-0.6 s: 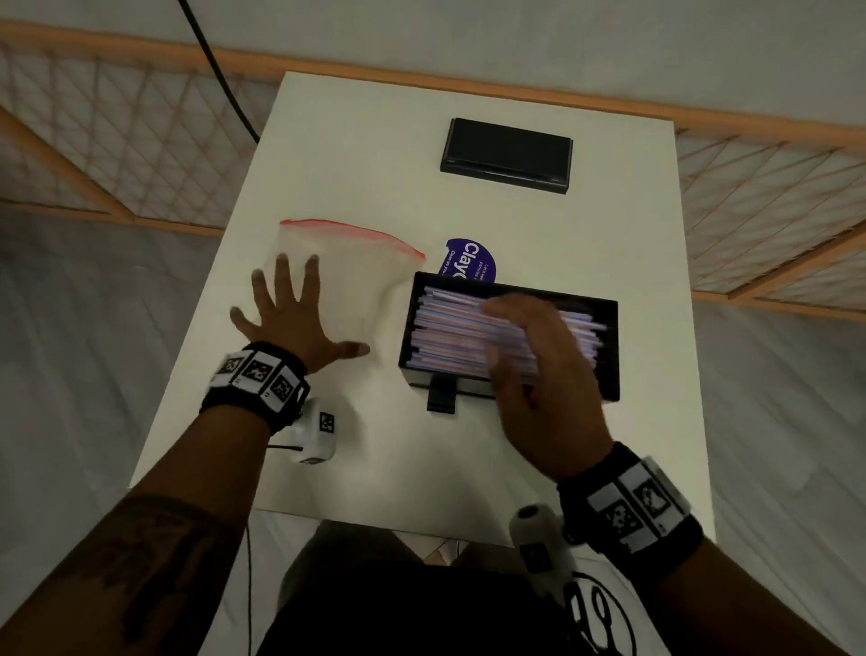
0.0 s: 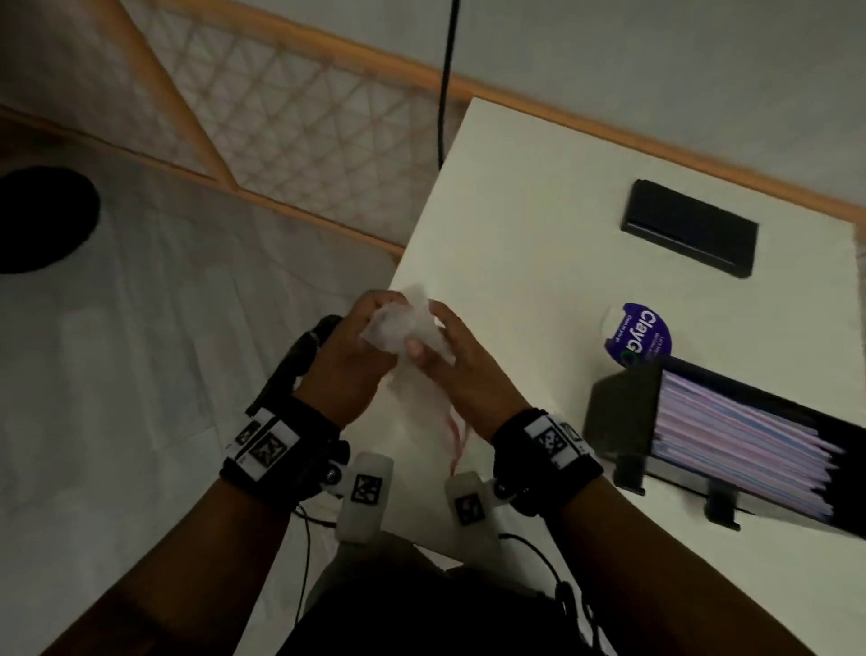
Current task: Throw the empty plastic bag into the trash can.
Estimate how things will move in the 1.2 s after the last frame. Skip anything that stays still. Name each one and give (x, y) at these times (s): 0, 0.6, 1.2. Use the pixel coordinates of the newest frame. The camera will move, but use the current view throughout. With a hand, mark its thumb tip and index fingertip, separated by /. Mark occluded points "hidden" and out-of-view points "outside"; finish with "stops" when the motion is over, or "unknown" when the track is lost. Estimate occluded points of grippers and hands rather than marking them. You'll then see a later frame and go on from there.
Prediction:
clear plastic zip bag with red seal: (413, 349) (261, 326) (309, 391)
left hand: (413, 344)/(409, 314) (261, 319)/(221, 289) (319, 373)/(284, 367)
right hand: (397, 341)/(417, 310) (295, 320)/(288, 327) (418, 377)/(424, 371)

